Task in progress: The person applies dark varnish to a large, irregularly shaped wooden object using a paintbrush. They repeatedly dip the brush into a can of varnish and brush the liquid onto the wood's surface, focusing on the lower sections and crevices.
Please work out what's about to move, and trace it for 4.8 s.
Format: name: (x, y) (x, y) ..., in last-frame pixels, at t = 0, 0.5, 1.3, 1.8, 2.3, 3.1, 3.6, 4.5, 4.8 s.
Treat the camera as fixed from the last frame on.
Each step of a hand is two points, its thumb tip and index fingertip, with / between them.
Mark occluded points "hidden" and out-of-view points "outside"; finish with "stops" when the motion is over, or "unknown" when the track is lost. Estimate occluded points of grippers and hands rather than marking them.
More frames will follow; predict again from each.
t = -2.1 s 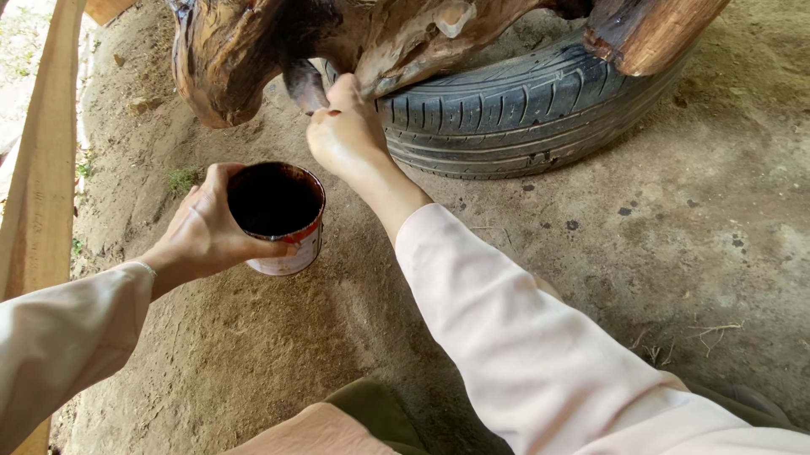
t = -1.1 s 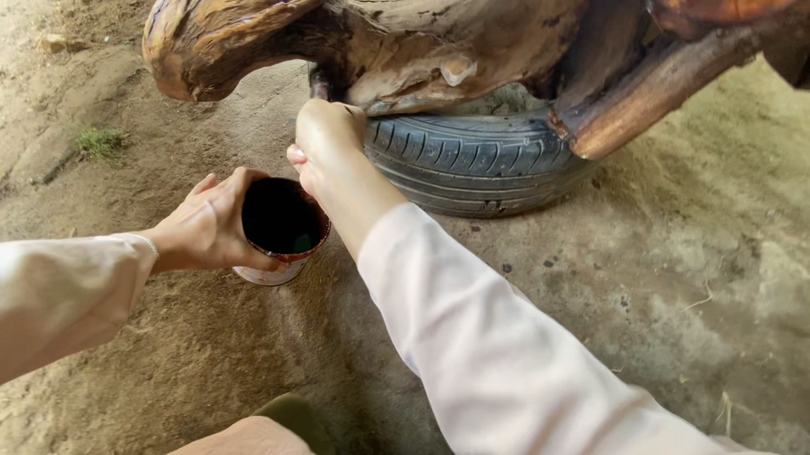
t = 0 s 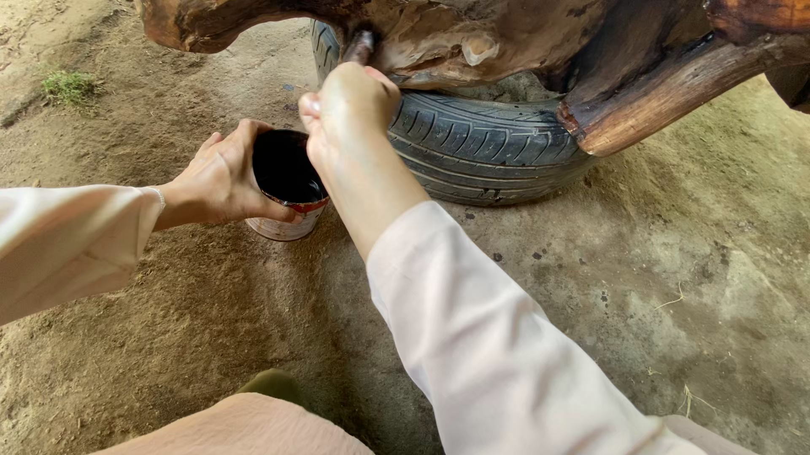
red and white varnish can: (287, 183) (295, 187) (302, 187) (305, 192) (299, 197) (304, 217) (304, 217) (307, 221) (312, 220)
paintbrush: (358, 53) (345, 34) (380, 84) (429, 52) (447, 124) (352, 117) (522, 115) (355, 95) (532, 26)
left hand: (292, 224)/(269, 142) (295, 230)/(276, 141) (298, 227)/(277, 140) (301, 230)/(282, 142) (297, 237)/(278, 155) (304, 258)/(292, 169) (300, 258)/(288, 171) (308, 263)/(297, 174) (308, 261)/(295, 172)
right hand: (340, 83)/(343, 79) (344, 81)/(345, 62) (376, 108)/(376, 89) (415, 98)/(431, 76) (431, 157)/(448, 143) (366, 148)/(362, 141) (497, 131)/(504, 112) (361, 133)/(354, 118) (509, 49)/(511, 44)

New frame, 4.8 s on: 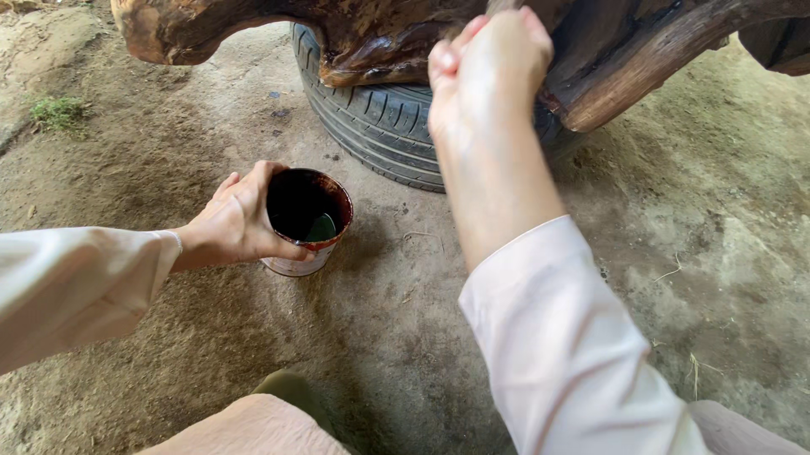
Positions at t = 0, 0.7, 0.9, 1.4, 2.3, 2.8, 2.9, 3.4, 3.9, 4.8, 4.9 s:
paintbrush: (502, 6) (388, 7) (358, 7) (306, 27) (347, 43) (283, 44) (323, 40) (325, 41) (307, 41) (348, 32) (310, 44)
right hand: (483, 31)/(484, 26) (377, 36)/(392, 32) (320, 55)/(330, 39) (321, 63)/(327, 59) (341, 69)/(332, 88) (291, 78)/(301, 72) (303, 66)/(319, 62) (319, 69)/(329, 58) (296, 67)/(302, 71) (358, 21)/(345, 34) (333, 46)/(322, 52)

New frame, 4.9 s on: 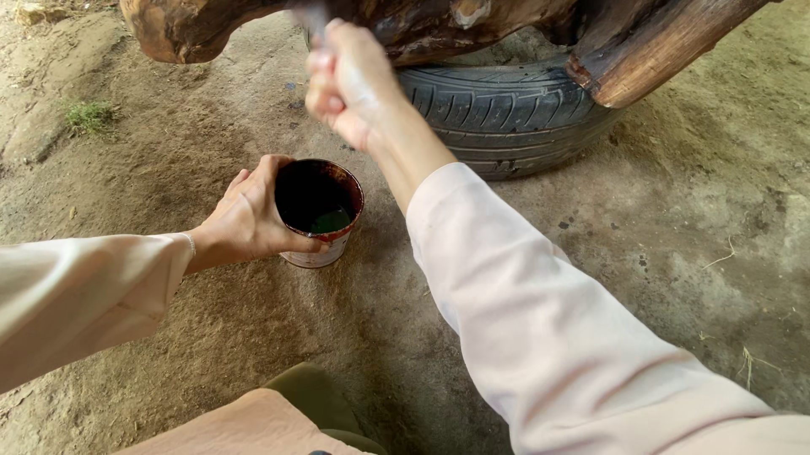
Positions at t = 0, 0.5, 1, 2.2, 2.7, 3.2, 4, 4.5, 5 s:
red and white varnish can: (316, 211) (313, 212) (316, 228) (297, 258) (302, 226) (319, 197) (333, 202) (338, 198) (344, 197)
paintbrush: (314, 25) (269, 45) (243, 66) (283, 33) (249, 36) (452, 24) (355, 220) (360, 180) (370, 168)
left hand: (317, 253)/(294, 163) (314, 252)/(292, 164) (320, 254)/(307, 158) (316, 251)/(289, 144) (320, 254)/(291, 145) (323, 245)/(291, 147) (342, 253)/(323, 152) (347, 245)/(319, 145) (353, 243)/(324, 141)
right hand: (337, 26)/(327, 33) (305, 56)/(290, 70) (278, 74)/(251, 82) (282, 67)/(266, 71) (276, 87)/(267, 87) (471, 37)/(460, 49) (367, 211)/(370, 209) (339, 178)/(348, 170) (350, 164)/(358, 158)

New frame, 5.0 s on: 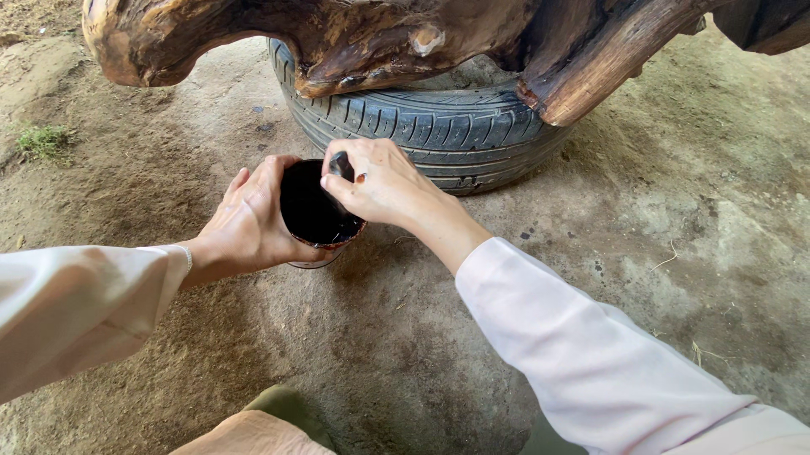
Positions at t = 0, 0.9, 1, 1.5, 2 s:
red and white varnish can: (315, 212) (315, 194) (315, 190) (319, 179) (309, 143)
paintbrush: (340, 183) (344, 155) (348, 157) (361, 146) (393, 109)
left hand: (325, 257)/(295, 159) (323, 236)/(277, 146) (328, 231)/(281, 142) (335, 218)/(283, 131) (331, 174)/(263, 101)
right hand: (321, 180)/(328, 174) (330, 138)/(344, 129) (341, 136)/(355, 130) (361, 117)/(377, 117) (457, 66)/(440, 83)

